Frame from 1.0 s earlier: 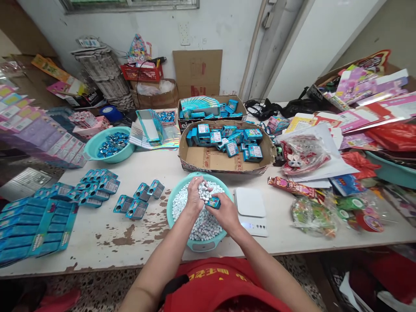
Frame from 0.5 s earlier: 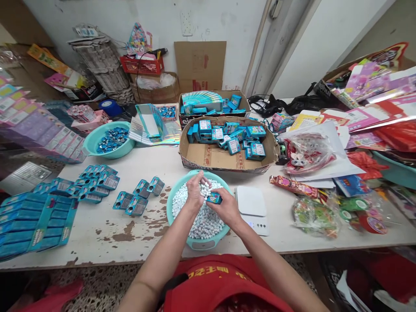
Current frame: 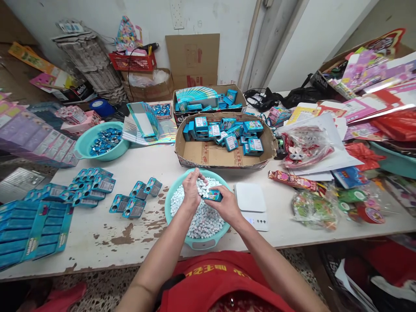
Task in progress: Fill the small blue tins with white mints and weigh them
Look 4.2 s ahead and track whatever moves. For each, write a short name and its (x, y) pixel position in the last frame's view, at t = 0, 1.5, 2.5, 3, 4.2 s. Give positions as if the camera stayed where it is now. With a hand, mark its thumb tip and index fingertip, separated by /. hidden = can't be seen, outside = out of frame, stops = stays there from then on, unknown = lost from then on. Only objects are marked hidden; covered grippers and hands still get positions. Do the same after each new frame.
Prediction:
left hand: (198, 166)/(200, 175) (201, 165)/(207, 169) (197, 178)/(195, 182) (196, 171)/(195, 178) (195, 164)/(195, 172)
right hand: (206, 198)/(208, 189) (208, 196)/(212, 187) (215, 203)/(218, 194) (204, 202)/(207, 191) (210, 203)/(214, 192)

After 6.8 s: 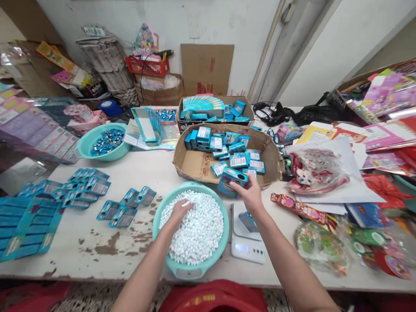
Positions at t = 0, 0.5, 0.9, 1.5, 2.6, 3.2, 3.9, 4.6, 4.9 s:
small blue tin: (233, 182) (297, 236) (266, 239) (204, 217) (204, 212) (204, 213) (221, 223) (203, 224) (203, 222)
left hand: (193, 204)/(190, 203) (185, 196)/(188, 199) (191, 198)/(193, 202) (191, 191)/(192, 195) (197, 189)/(195, 195) (194, 191)/(195, 195) (207, 207)/(204, 206) (192, 198)/(190, 200) (193, 194)/(191, 198)
right hand: (233, 183)/(239, 176) (335, 237)/(299, 209) (283, 225)/(256, 217) (197, 219)/(202, 211) (197, 216)/(201, 207) (198, 217)/(203, 208) (214, 225)/(222, 215) (199, 228)/(201, 218) (198, 226)/(202, 217)

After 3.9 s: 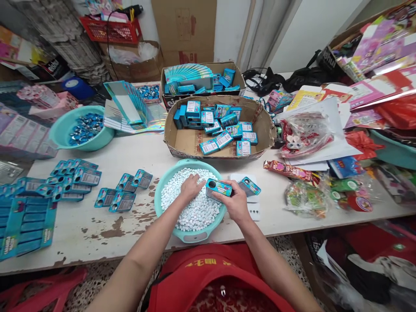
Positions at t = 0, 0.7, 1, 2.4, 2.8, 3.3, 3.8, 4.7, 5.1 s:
small blue tin: (249, 186) (249, 186) (249, 186) (249, 186) (249, 186) (249, 186) (247, 181) (239, 182) (251, 184)
small blue tin: (219, 189) (202, 193) (202, 191) (202, 187) (232, 212) (230, 222) stops
left hand: (204, 180)/(201, 180) (188, 169)/(186, 172) (188, 165)/(187, 171) (195, 161)/(190, 166) (193, 182)/(191, 179) (215, 175)/(216, 174) (216, 172)/(216, 175) (203, 174)/(205, 177) (199, 179)/(197, 176)
right hand: (213, 192)/(219, 182) (198, 197)/(200, 188) (197, 195)/(200, 187) (196, 191)/(201, 182) (227, 218)/(232, 206) (228, 225)/(232, 219) (246, 184)/(251, 179) (237, 186)/(243, 179) (252, 187)/(258, 182)

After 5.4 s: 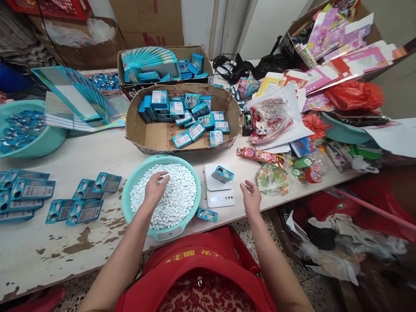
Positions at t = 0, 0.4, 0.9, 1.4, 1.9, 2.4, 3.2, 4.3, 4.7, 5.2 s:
small blue tin: (222, 174) (222, 174) (222, 174) (200, 158) (104, 203) (101, 207) stops
small blue tin: (207, 215) (207, 215) (207, 215) (215, 218) (224, 175) (224, 176) (224, 176) (194, 179) (180, 179) (104, 184)
left hand: (169, 175)/(169, 173) (174, 173)/(174, 171) (199, 168)/(199, 162) (196, 165)/(195, 153) (107, 201)/(93, 199) (142, 193)/(141, 188) (157, 194)/(155, 187) (177, 174)/(185, 174) (171, 185)/(179, 168) (106, 189)/(96, 187)
right hand: (242, 183)/(245, 181) (244, 189)/(247, 187) (242, 196)/(242, 195) (212, 219)/(214, 213) (221, 175)/(227, 171) (246, 193)/(247, 192) (239, 186)/(240, 183) (193, 183)/(194, 175) (179, 186)/(179, 177) (174, 140)/(176, 134)

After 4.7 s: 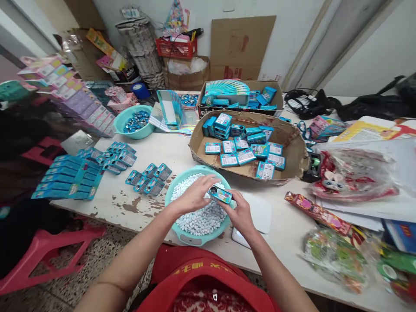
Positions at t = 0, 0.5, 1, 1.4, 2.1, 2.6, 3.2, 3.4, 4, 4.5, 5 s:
small blue tin: (220, 195) (164, 172) (169, 172) stops
small blue tin: (229, 159) (229, 159) (228, 155) (247, 164) (228, 234) (222, 204) (212, 198) (210, 196) stops
left hand: (211, 196)/(223, 185) (164, 175)/(159, 170) (172, 178)/(172, 172) (195, 190)/(191, 183) (198, 180)/(201, 184) (198, 172)/(199, 177) (200, 169)/(200, 174) (201, 169)/(200, 174) (204, 168)/(202, 172) stops
right hand: (218, 201)/(220, 193) (224, 156)/(228, 152) (226, 149)/(228, 150) (264, 159)/(241, 157) (241, 235)/(228, 231) (216, 208)/(223, 201) (207, 200)/(211, 193) (206, 199)/(210, 191) (209, 197)/(211, 189) stops

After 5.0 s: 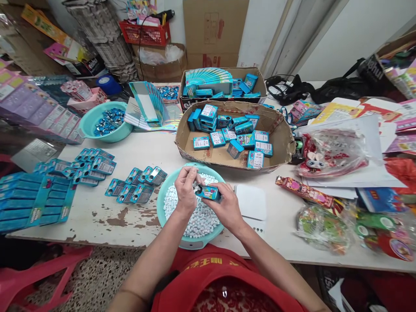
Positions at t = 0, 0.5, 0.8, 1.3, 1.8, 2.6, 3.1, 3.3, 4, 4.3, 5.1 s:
small blue tin: (207, 192) (209, 192) (215, 192) (220, 196) (206, 199) (204, 196) (208, 195) (212, 195) (214, 194) (228, 196) (256, 195)
left hand: (196, 168)/(198, 172) (186, 166)/(189, 167) (202, 179)/(203, 178) (194, 180)/(193, 186) (188, 175)/(186, 178) (190, 171)/(190, 179) (188, 166)/(190, 177) (185, 166)/(187, 177) (209, 190)/(212, 187) (192, 184)/(192, 179) (200, 186)/(198, 187)
right hand: (204, 196)/(206, 187) (206, 197)/(209, 187) (212, 197)/(217, 186) (216, 201)/(221, 191) (202, 203)/(204, 193) (202, 199)/(204, 190) (205, 200)/(209, 190) (209, 201)/(213, 191) (208, 199)/(211, 189) (229, 199)/(233, 189) (230, 145)/(231, 136)

